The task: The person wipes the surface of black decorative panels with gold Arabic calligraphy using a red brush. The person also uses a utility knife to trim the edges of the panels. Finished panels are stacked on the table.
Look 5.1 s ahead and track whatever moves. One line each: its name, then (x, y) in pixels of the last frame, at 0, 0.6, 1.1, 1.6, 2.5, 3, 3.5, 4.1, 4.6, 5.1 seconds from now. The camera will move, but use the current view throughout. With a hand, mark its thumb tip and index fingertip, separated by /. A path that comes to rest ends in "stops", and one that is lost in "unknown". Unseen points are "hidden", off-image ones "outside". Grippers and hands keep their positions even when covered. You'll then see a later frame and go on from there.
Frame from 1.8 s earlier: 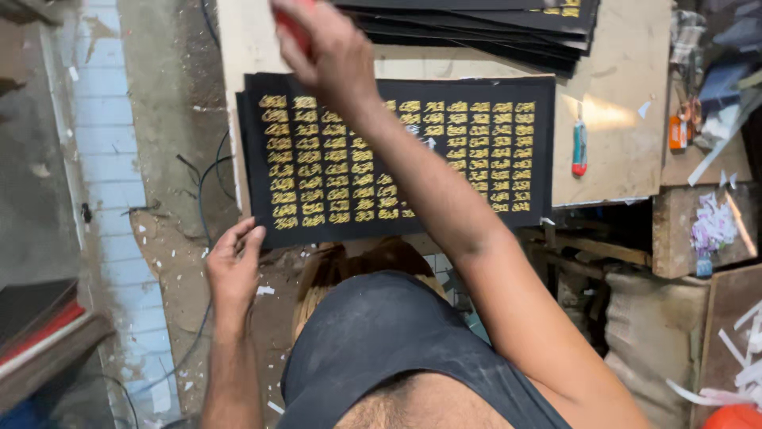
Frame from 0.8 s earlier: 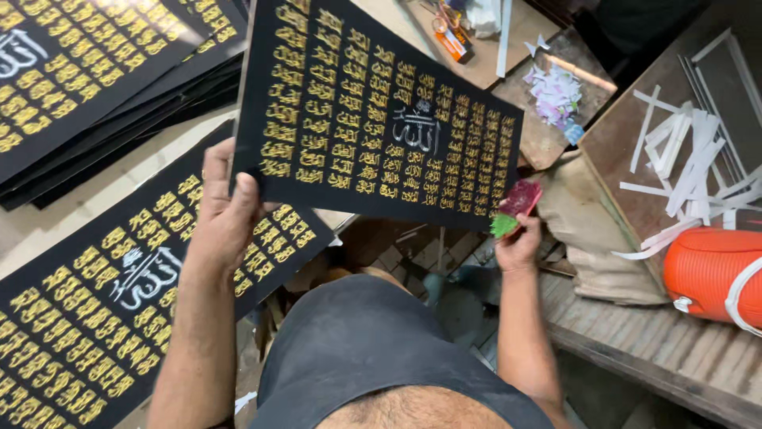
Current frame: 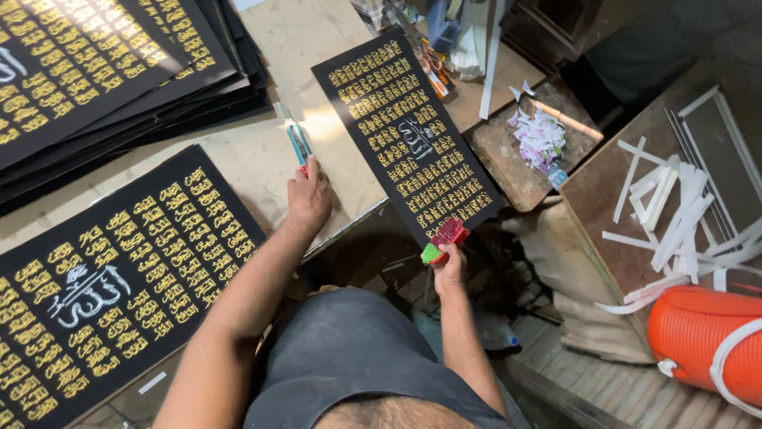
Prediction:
red brush: (445, 240) (402, 217) outside (221, 139) (207, 214) outside outside (227, 264) (476, 213) (462, 182)
black panel with grid of gold names: (411, 138) (398, 126) (314, 72) stops
black panel with grid of gold names: (90, 296) (90, 296) (143, 274) (121, 274) (136, 264) (120, 267) (90, 289) (73, 309) (380, 112) (404, 106)
teal and red utility knife: (298, 143) (259, 117) stops
black calligraphy panel with two medallions: hidden hidden hidden hidden hidden hidden hidden (113, 180) (113, 180) (73, 279)
left hand: (324, 193)/(321, 168) (53, 301)/(3, 295) outside outside outside outside outside outside (202, 307)/(182, 246) outside
right hand: (444, 246)/(442, 238) (389, 221)/(405, 203) outside (193, 147)/(202, 125) (203, 227)/(203, 201) outside outside (217, 281)/(230, 238) (487, 215)/(479, 209) (455, 174)/(460, 172)

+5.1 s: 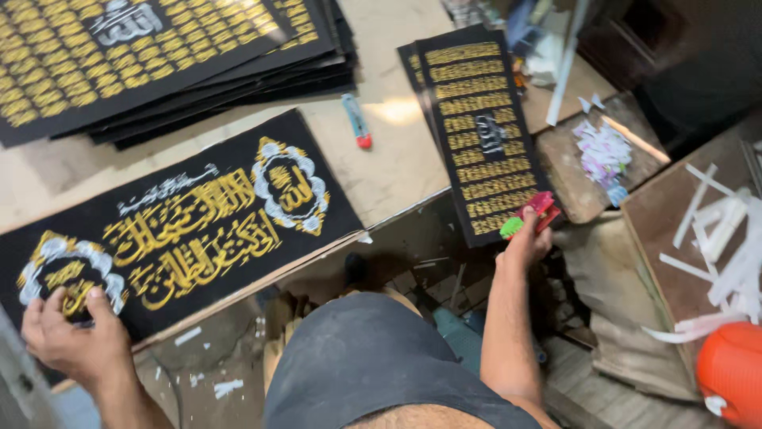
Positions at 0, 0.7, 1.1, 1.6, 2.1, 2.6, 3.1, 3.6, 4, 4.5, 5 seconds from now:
red brush: (533, 214) outside (334, 102) (296, 202) (160, 229) (121, 171) (14, 210) (327, 219) (482, 303) (460, 292) (106, 218)
black calligraphy panel with two medallions: (185, 236) (196, 230) (190, 227) (199, 223) (198, 226) (209, 213) (218, 211) (232, 234) (213, 220) (150, 62) (150, 62)
black calligraphy panel with two medallions: hidden hidden hidden hidden hidden hidden hidden hidden hidden (200, 231) (186, 222)
left hand: (100, 299)/(66, 299) (35, 326)/(25, 307) (28, 318)/(17, 300) (35, 311)/(23, 293) outside/(24, 300) outside/(28, 306) outside/(33, 310) (67, 327)/(54, 337) outside outside (26, 310)/(5, 297)
right hand: (529, 205)/(532, 205) (21, 331)/outside (317, 107)/(324, 91) (292, 214)/(287, 190) (160, 244)/(142, 224) (105, 184)/(104, 155) (14, 236)/outside (322, 230)/(324, 208) (474, 301)/(493, 290) (452, 290)/(469, 272) (114, 247)/(92, 218)

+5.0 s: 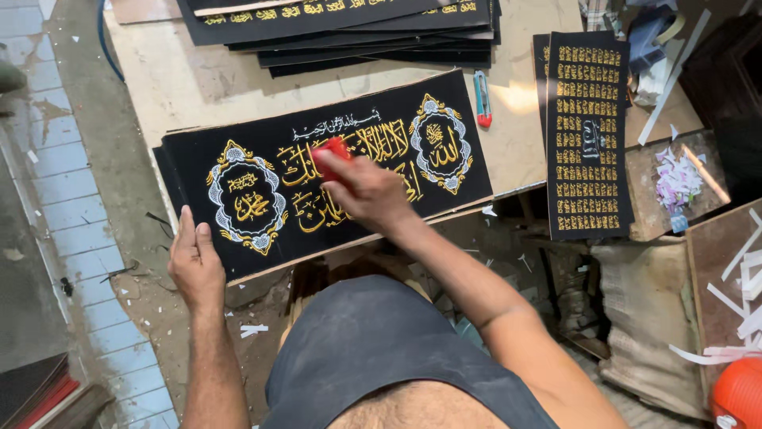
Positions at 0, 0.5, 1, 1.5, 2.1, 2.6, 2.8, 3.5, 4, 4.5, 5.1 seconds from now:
red brush: (332, 156) (509, 101) (372, 189) (457, 137) (243, 297) (150, 111) (257, 246) (572, 277) (591, 283) (365, 154) (530, 99)
black calligraphy panel with two medallions: (339, 173) (341, 181) (338, 171) (349, 173) (367, 169) (372, 170) (358, 180) (350, 111) outside stops
black calligraphy panel with two medallions: hidden hidden hidden hidden hidden hidden hidden (406, 223) (406, 223) (364, 177) (343, 185)
left hand: (205, 227)/(183, 209) (206, 227)/(191, 212) (209, 221)/(192, 205) (207, 202)/(195, 210) (226, 258)/(215, 261) (232, 285)/(226, 284) (223, 286)/(217, 285) (215, 214)/(212, 186) (208, 124)/(179, 108) (220, 217)/(202, 201) (207, 222)/(189, 206)
right hand: (328, 186)/(322, 153) (486, 103)/(496, 85) (379, 208)/(376, 184) (443, 155)/(451, 133) (269, 320)/(232, 309) (145, 126)/(131, 112) (272, 269)/(247, 250) (571, 275)/(579, 266) (592, 280)/(600, 274) (362, 186)/(355, 152) (510, 103)/(515, 92)

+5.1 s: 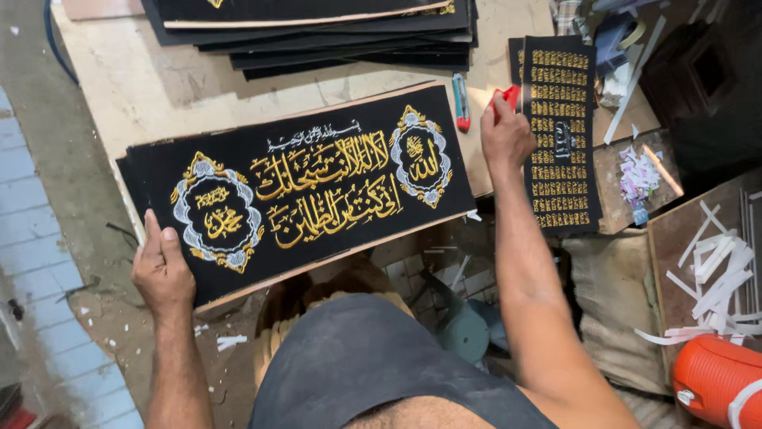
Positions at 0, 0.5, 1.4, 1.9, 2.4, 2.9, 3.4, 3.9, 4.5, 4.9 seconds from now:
red brush: (505, 100) (483, 184) (226, 302) (422, 191) (551, 118) (551, 257) (584, 265) (379, 138) (523, 75) (345, 174)
black calligraphy panel with two medallions: (316, 191) (316, 178) (337, 170) (348, 169) (333, 182) (356, 83) outside outside outside hidden
black calligraphy panel with two medallions: hidden hidden hidden hidden hidden (408, 214) (408, 214) (360, 160) (322, 157) (328, 153)
left hand: (170, 231)/(150, 214) (178, 214)/(159, 196) (191, 272)/(178, 268) (205, 294)/(198, 288) (210, 298)/(203, 292) (211, 233)/(204, 195) (176, 148)/(129, 140) (197, 193)/(173, 177) (169, 184)/(144, 165) (183, 183)/(158, 165)
right hand: (485, 104)/(490, 92) (462, 196)/(471, 179) (255, 327)/(220, 322) unknown

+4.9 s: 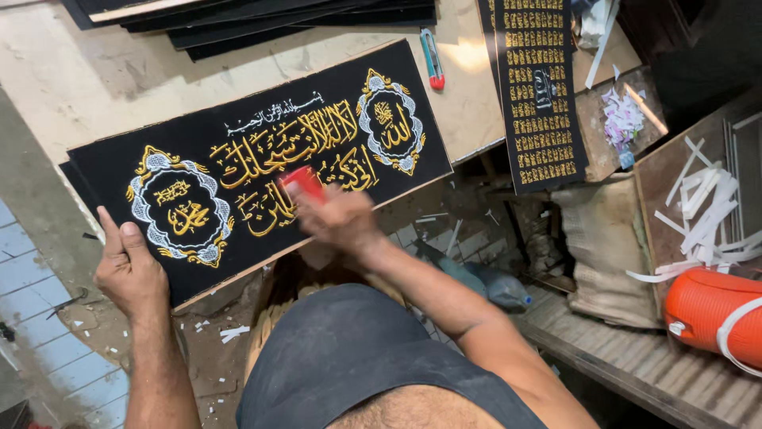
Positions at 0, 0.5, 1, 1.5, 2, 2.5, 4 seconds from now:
red brush: (301, 186) (336, 146) (195, 327) outside (480, 211) (462, 214) (439, 103)
black calligraphy panel with two medallions: (280, 167) (277, 182) (258, 175) (261, 181) (308, 141) outside outside
black calligraphy panel with two medallions: hidden hidden hidden hidden (337, 235) (337, 235) (296, 154)
left hand: (132, 224)/(101, 210) (134, 229)/(104, 209) (166, 291)/(152, 288) (173, 307)/(165, 303) (150, 250)/(100, 218) (85, 131)/outside (147, 234)/(119, 212)
right hand: (317, 205)/(305, 181) (337, 174)/(331, 151) (227, 343)/(186, 346) (28, 213)/outside (459, 231)/(470, 194) (451, 226)/(460, 193) (422, 127)/(427, 107)

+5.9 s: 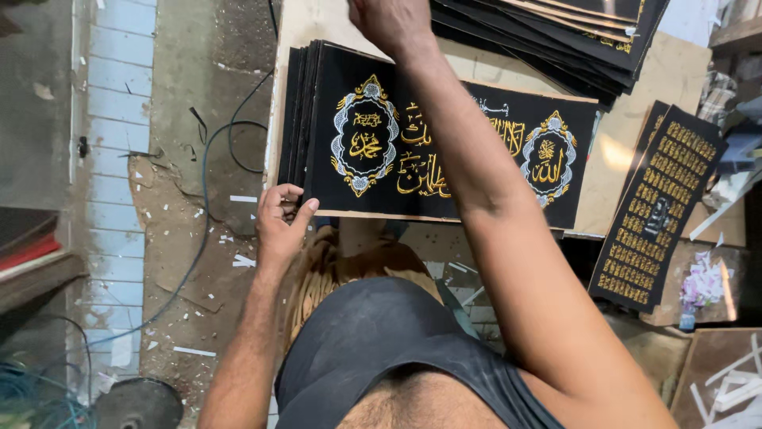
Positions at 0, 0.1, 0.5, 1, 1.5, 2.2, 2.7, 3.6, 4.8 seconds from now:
red brush: hidden (324, 5) (490, 213) (621, 271) (615, 235) (579, 221) (634, 257) (409, 141) (604, 248)
black calligraphy panel with two medallions: (452, 145) (456, 146) (468, 149) (487, 153) (461, 158) (484, 178) (585, 81) (537, 31) hidden
black panel with large gold calligraphy: hidden hidden hidden hidden hidden hidden (508, 198) (436, 159) (418, 160)
left hand: (314, 200)/(298, 190) (312, 200)/(295, 189) (363, 193)/(344, 156) (328, 123)/(322, 127) (318, 118)/(315, 127) (328, 176)/(312, 176) (466, 74)/(452, 50) (345, 148)/(334, 119) (344, 141)/(332, 115)

